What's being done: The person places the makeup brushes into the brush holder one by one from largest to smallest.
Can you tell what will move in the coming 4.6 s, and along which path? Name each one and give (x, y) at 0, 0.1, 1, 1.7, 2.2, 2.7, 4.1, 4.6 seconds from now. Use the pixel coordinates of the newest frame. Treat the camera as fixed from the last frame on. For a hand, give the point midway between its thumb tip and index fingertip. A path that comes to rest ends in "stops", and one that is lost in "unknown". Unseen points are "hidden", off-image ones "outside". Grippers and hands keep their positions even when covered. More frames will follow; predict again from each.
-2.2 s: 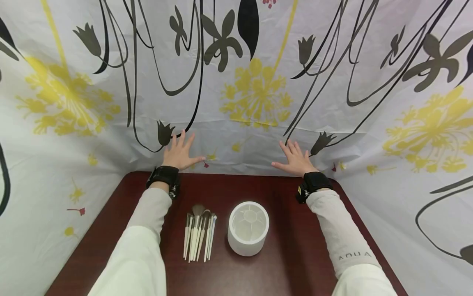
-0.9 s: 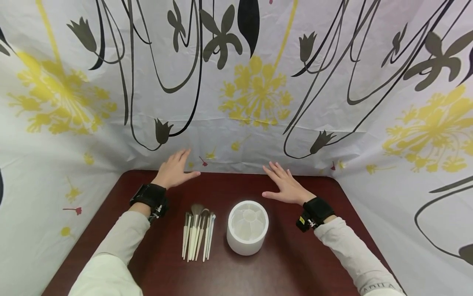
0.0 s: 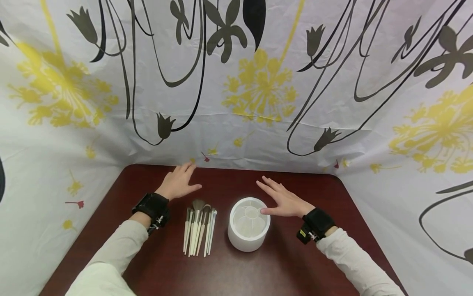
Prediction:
left hand: (200, 175) (201, 177) (201, 192) (202, 204) (201, 211) stops

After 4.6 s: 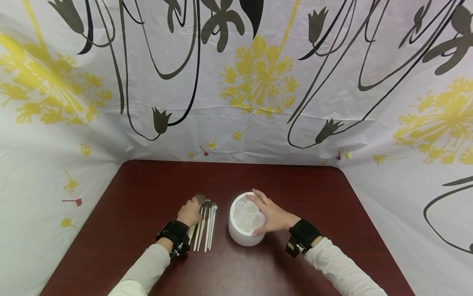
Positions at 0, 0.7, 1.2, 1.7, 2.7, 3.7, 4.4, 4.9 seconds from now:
large fluffy powder brush: (194, 224) (194, 224) (194, 222) (194, 214) (198, 198) (212, 190) (222, 186) (226, 183)
left hand: (199, 208) (199, 207) (200, 206) (199, 203) (200, 188) (213, 185) (224, 182) (229, 178)

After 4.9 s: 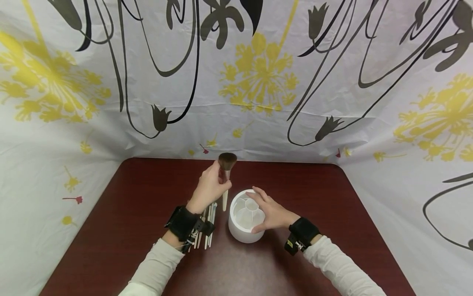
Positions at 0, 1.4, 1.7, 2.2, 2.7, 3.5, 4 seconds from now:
large fluffy powder brush: (226, 181) (237, 184) (238, 185) (240, 191) (239, 195) (239, 198) (239, 200)
left hand: (229, 176) (241, 179) (242, 179) (243, 185) (244, 190) (245, 193) (244, 196)

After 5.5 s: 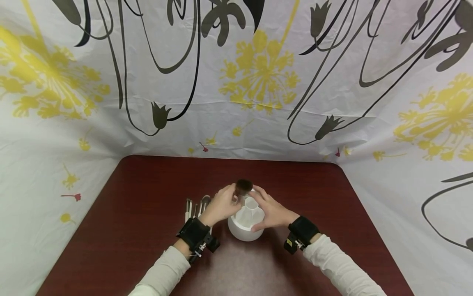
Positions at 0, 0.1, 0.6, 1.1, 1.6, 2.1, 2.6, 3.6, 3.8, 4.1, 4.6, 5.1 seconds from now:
left hand: (244, 198) (243, 198) (231, 192) (218, 192) (207, 192) (203, 195) (202, 196) (206, 203) (208, 206) stops

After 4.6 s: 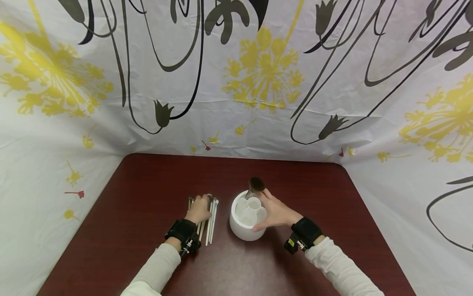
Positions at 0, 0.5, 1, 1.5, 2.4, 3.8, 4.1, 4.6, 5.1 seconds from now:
medium brush with pale-tipped dark bristles: (204, 220) (204, 219) (204, 219) (205, 219) (205, 213) (214, 202) (217, 200) (218, 198) (223, 193)
left hand: (211, 206) (210, 206) (211, 206) (212, 207) (212, 204) (221, 194) (224, 193) (224, 190) (227, 186)

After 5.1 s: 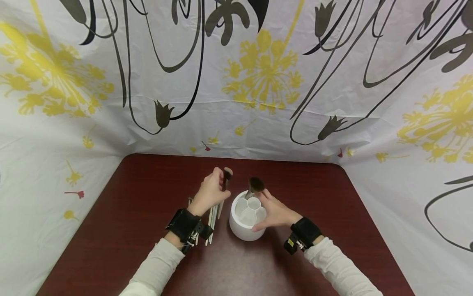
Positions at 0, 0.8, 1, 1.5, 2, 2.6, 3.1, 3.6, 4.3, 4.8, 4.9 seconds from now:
medium brush with pale-tipped dark bristles: (223, 193) (230, 188) (232, 188) (236, 190) (238, 191) (239, 192) (240, 196) (240, 201) (240, 204) stops
left hand: (227, 186) (234, 182) (235, 182) (239, 183) (241, 184) (242, 184) (244, 190) (245, 195) (244, 198) stops

